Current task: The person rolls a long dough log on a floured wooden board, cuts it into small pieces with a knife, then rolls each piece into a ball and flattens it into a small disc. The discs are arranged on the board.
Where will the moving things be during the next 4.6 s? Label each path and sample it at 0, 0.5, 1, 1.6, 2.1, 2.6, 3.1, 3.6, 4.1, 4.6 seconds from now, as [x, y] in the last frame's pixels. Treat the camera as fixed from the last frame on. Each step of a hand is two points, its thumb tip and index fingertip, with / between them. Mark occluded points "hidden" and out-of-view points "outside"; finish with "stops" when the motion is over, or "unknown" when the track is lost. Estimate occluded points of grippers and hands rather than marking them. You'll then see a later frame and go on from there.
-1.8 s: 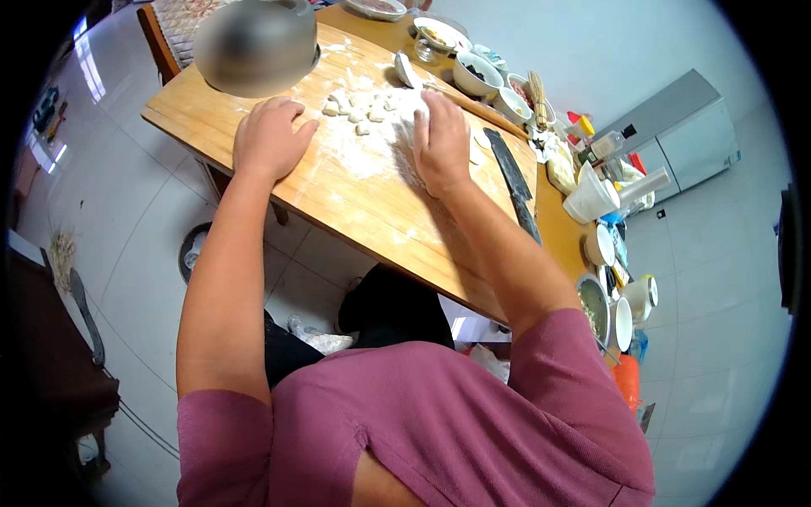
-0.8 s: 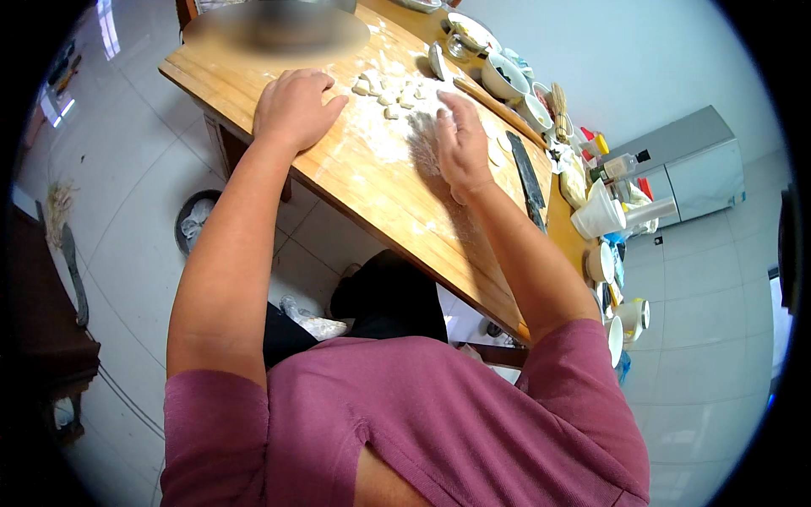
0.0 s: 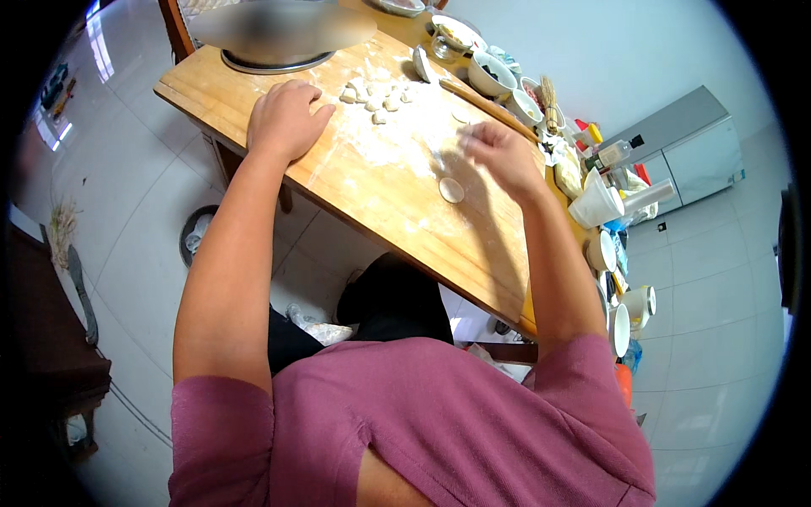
small dough piece: [451, 190] [485, 138] [476, 138] [465, 138] stops
small dough piece: hidden hidden [414, 86] [423, 162] [427, 165] [441, 177] [447, 179] [450, 187] [453, 189] hidden
right hand: [458, 145]/[457, 133] [467, 152]/[482, 152] [424, 99]/[408, 76] [422, 164]/[422, 159] [422, 175]/[426, 166] [435, 189]/[434, 173] [443, 189]/[441, 179] [447, 195]/[446, 184] [439, 203]/[443, 176] [398, 213]/[414, 152]

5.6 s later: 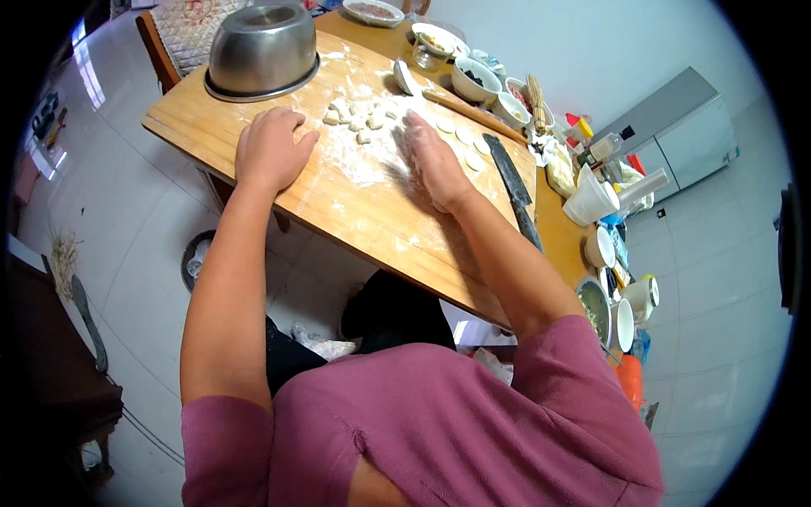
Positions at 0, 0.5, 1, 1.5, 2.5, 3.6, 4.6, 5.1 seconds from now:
small dough piece: hidden [442, 201] [449, 120] stops
small dough piece: hidden hidden hidden [395, 116] [427, 184] hidden hidden [439, 193]
right hand: [416, 131]/[406, 117] [446, 207]/[443, 195] [442, 128]/[447, 122] [397, 120]/[393, 114] [426, 190]/[431, 182] [387, 224]/[395, 158] [390, 147]/[390, 121] [431, 107]/[424, 96]

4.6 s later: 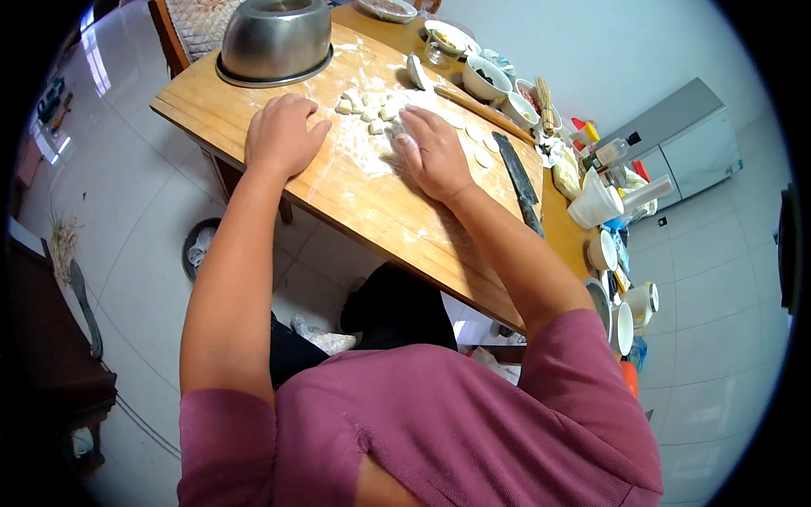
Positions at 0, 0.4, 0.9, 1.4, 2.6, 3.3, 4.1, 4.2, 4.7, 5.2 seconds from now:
small dough piece: hidden hidden hidden hidden [416, 120] [429, 175] [435, 183] [433, 184] [441, 189] [443, 190]
right hand: [401, 140]/[402, 114] [443, 103]/[437, 92] [386, 153]/[383, 121] [427, 177]/[429, 141] [410, 128]/[412, 115] [435, 179]/[426, 168] [436, 191]/[433, 179] [436, 190]/[434, 180] [442, 196]/[439, 184] [422, 202]/[429, 156]

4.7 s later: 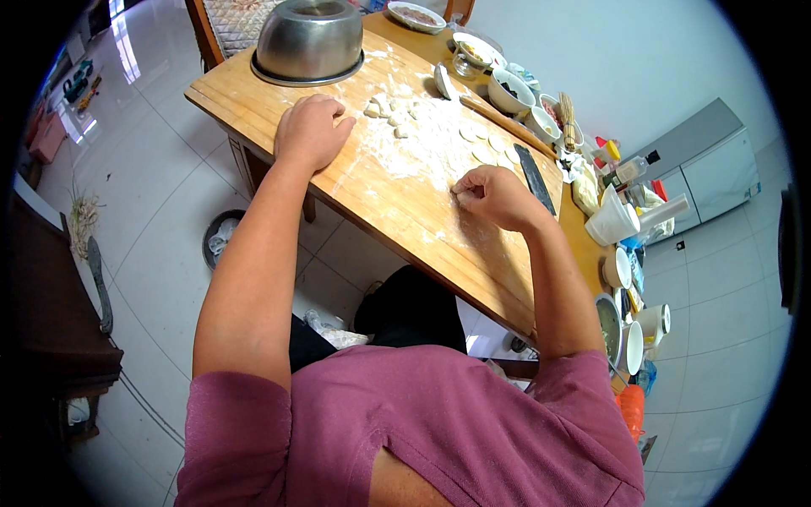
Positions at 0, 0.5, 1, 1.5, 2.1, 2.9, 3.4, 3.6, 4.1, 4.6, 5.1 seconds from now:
small dough piece: [461, 195] [462, 196] [462, 196] [462, 196] [462, 196] [460, 134] hidden hidden hidden hidden hidden
small dough piece: hidden hidden hidden hidden hidden hidden [425, 144] [446, 178] [456, 179] [455, 183] [456, 187]
right hand: [462, 202]/[459, 191] [441, 206]/[451, 163] [399, 211]/[418, 153] [448, 133]/[447, 113] [478, 122]/[468, 118] [454, 135]/[454, 123] [425, 152]/[423, 147] [446, 181]/[441, 170] [461, 180]/[457, 171] [458, 190]/[457, 182] [459, 192]/[457, 183]

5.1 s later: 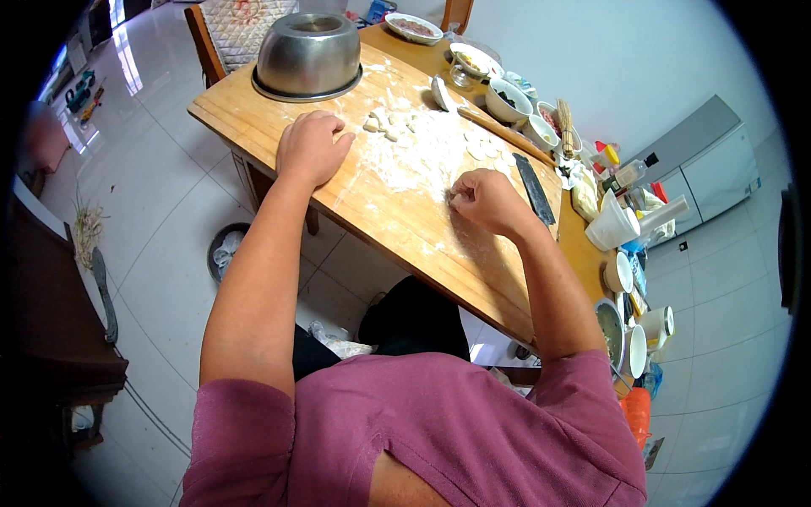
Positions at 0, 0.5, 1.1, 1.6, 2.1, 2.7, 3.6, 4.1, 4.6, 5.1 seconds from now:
small dough piece: hidden hidden hidden hidden hidden [417, 127] [444, 179] [439, 182] [434, 179] [428, 175]
left hand: [347, 134]/[336, 130] [349, 135]/[337, 131] [351, 136]/[339, 125] [349, 141]/[337, 130] [350, 138]/[339, 127] [349, 137]/[339, 128] [349, 136]/[337, 128] [337, 135]/[327, 127] stops
right hand: [459, 203]/[457, 194] [411, 221]/[422, 164] [460, 143]/[452, 133] [406, 181]/[413, 143] [451, 174]/[456, 138] [414, 136]/[422, 127] [444, 186]/[442, 174] [441, 189]/[440, 185] [435, 189]/[434, 184] [410, 198]/[424, 167]

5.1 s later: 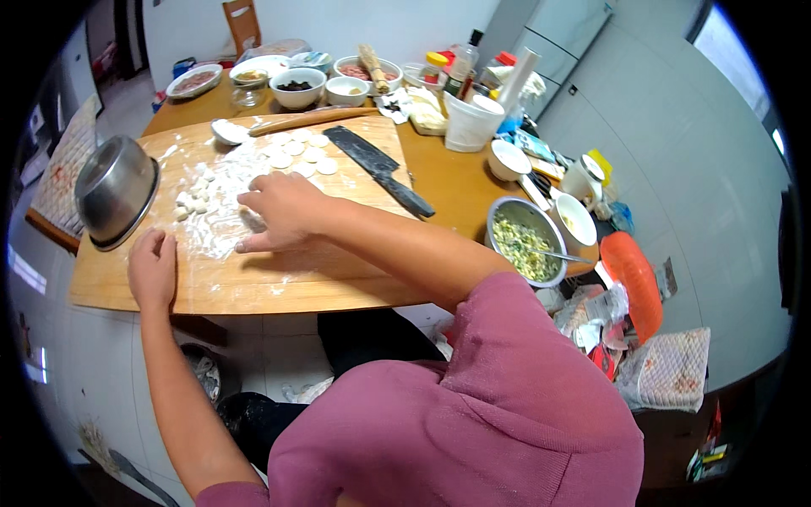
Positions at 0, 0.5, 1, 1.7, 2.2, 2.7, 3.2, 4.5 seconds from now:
left hand: [167, 238]/[160, 238] [174, 243]/[163, 236] [169, 239]/[160, 232] [176, 241]/[165, 236] [174, 239]/[165, 237] [207, 205]/[198, 207] [209, 206]/[202, 205] [195, 227]/[190, 232]
right hand: [249, 251]/[249, 211] [240, 274]/[232, 213] [214, 262]/[209, 205] [257, 237]/[239, 204] [232, 183]/[222, 164] [269, 146]/[260, 132] [292, 167]/[289, 161] [290, 206]/[296, 198]

